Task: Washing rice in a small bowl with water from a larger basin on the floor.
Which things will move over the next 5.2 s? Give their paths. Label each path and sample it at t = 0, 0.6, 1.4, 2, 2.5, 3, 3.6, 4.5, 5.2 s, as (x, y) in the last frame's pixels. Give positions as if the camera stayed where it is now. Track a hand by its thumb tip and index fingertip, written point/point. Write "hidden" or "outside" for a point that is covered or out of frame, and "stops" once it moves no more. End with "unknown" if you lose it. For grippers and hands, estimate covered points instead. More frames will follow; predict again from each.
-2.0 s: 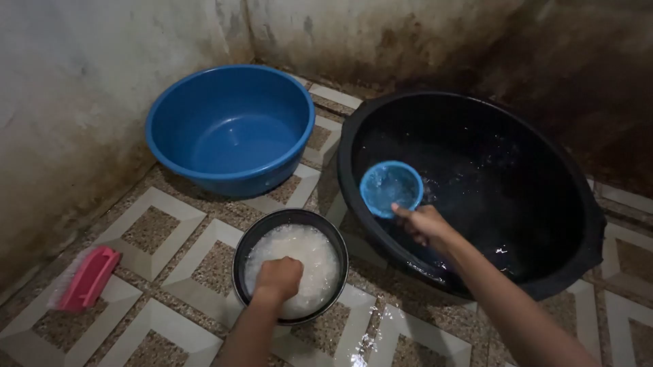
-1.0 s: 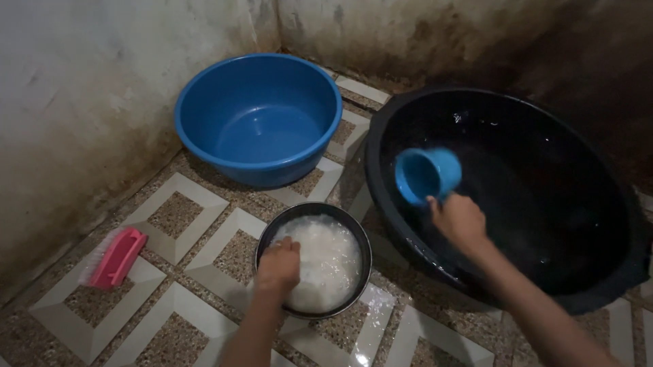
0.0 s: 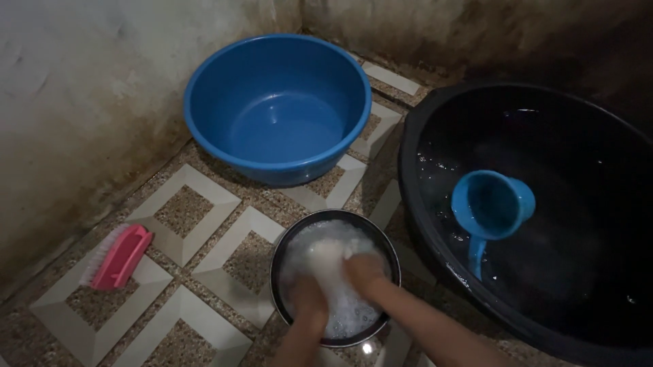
left hand: (312, 288)/(308, 288) (327, 269)/(323, 263) (322, 274)/(316, 269) (318, 280)/(312, 269) (324, 257)/(320, 234) (317, 286)/(310, 280) (323, 271)/(318, 267) (328, 306)/(321, 301) (320, 256)/(318, 265)
right hand: (345, 265)/(356, 274) (327, 268)/(336, 254) (338, 274)/(333, 254) (335, 287)/(341, 276) (333, 262)/(328, 255) (346, 268)/(343, 257) (342, 288)/(331, 264) (354, 289)/(351, 279) (324, 250)/(330, 254)

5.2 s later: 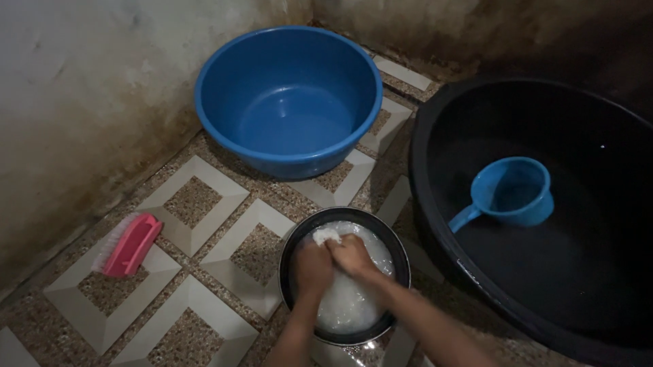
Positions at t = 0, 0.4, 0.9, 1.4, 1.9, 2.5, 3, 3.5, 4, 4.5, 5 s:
left hand: (325, 247)/(322, 255) (326, 265)/(322, 259) (325, 280)/(319, 278) (335, 260)/(316, 228) (320, 286)/(315, 283) (333, 271)/(326, 273) (332, 275)/(325, 273) (330, 289)/(323, 284) (336, 262)/(331, 258) (338, 263)/(327, 256) (345, 288)/(328, 273)
right hand: (329, 240)/(335, 245) (339, 268)/(336, 261) (342, 284)/(339, 282) (326, 249)/(328, 241) (355, 276)/(347, 266) (344, 274)/(333, 252) (329, 265)/(326, 251) (354, 264)/(349, 264) (335, 241)/(340, 239) (351, 265)/(346, 257) (338, 276)/(353, 263)

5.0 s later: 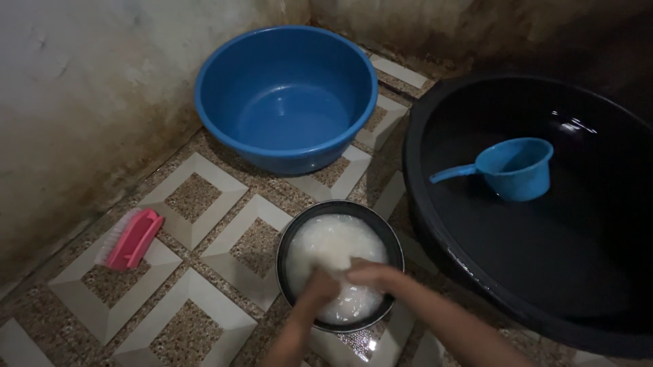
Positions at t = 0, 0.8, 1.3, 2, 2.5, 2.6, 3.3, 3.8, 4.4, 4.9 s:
left hand: (344, 286)/(327, 271) (322, 263)/(316, 246) (333, 287)/(329, 288) (325, 248)/(311, 235) (320, 254)/(315, 254) (321, 254)/(316, 253) (321, 252)/(319, 247) (321, 278)/(320, 271) (326, 265)/(321, 266) (315, 268)/(312, 262)
right hand: (337, 274)/(352, 261) (330, 267)/(325, 257) (353, 279)/(354, 277) (325, 243)/(325, 244) (346, 268)/(335, 248) (354, 269)/(343, 249) (324, 247)/(327, 248) (355, 264)/(346, 251) (339, 271)/(336, 245) (339, 268)/(337, 250)

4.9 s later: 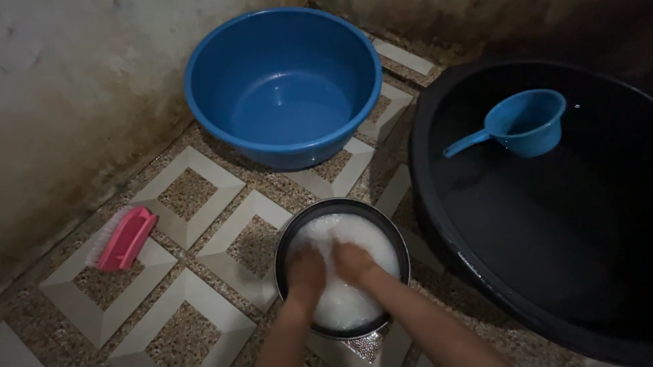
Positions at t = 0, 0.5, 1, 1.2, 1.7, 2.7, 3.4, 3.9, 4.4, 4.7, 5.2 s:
left hand: (315, 263)/(312, 257) (331, 293)/(328, 286) (319, 237)/(319, 235) (314, 261)/(307, 248) (336, 282)/(333, 284) (312, 252)/(310, 240) (330, 272)/(320, 264) (316, 245)/(317, 235) (326, 282)/(322, 282) (335, 269)/(333, 270) (318, 247)/(318, 255)
right hand: (339, 263)/(337, 245) (343, 293)/(347, 281) (319, 251)/(316, 240) (349, 267)/(346, 258) (351, 268)/(349, 261) (329, 257)/(326, 256) (351, 281)/(345, 262) (314, 262)/(310, 245) (352, 272)/(353, 267) (344, 266)/(344, 254) (332, 244)/(328, 231)

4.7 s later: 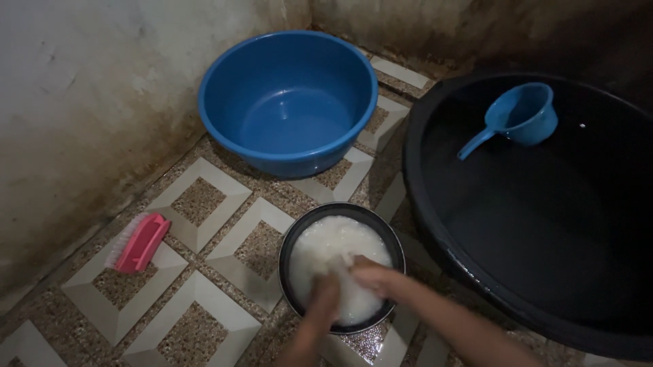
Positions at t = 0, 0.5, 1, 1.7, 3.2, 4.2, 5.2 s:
left hand: (338, 273)/(336, 275) (321, 250)/(320, 259) (321, 268)/(318, 263) (333, 270)/(325, 270) (334, 274)/(327, 260) (337, 283)/(334, 281) (327, 250)/(327, 245)
right hand: (346, 270)/(347, 259) (334, 248)/(330, 235) (337, 265)/(333, 256) (340, 269)/(340, 252) (341, 266)/(335, 259) (353, 265)/(354, 252) (323, 237)/(327, 232)

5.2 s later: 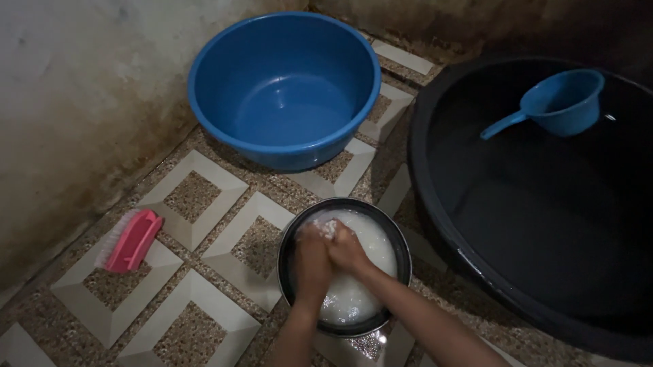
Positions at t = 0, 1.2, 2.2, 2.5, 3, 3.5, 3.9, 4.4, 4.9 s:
left hand: (324, 246)/(325, 241) (331, 263)/(328, 267) (326, 295)/(322, 296) (333, 276)/(332, 282) (325, 253)/(324, 263) (325, 266)/(319, 256) (333, 293)/(326, 291) (338, 279)/(324, 261) (326, 245)/(323, 243)
right hand: (320, 233)/(324, 227) (341, 259)/(340, 250) (354, 272)/(356, 269) (353, 270)/(347, 264) (337, 250)/(338, 262) (340, 274)/(338, 264) (364, 276)/(361, 268) (344, 278)/(351, 256) (334, 243)/(335, 238)

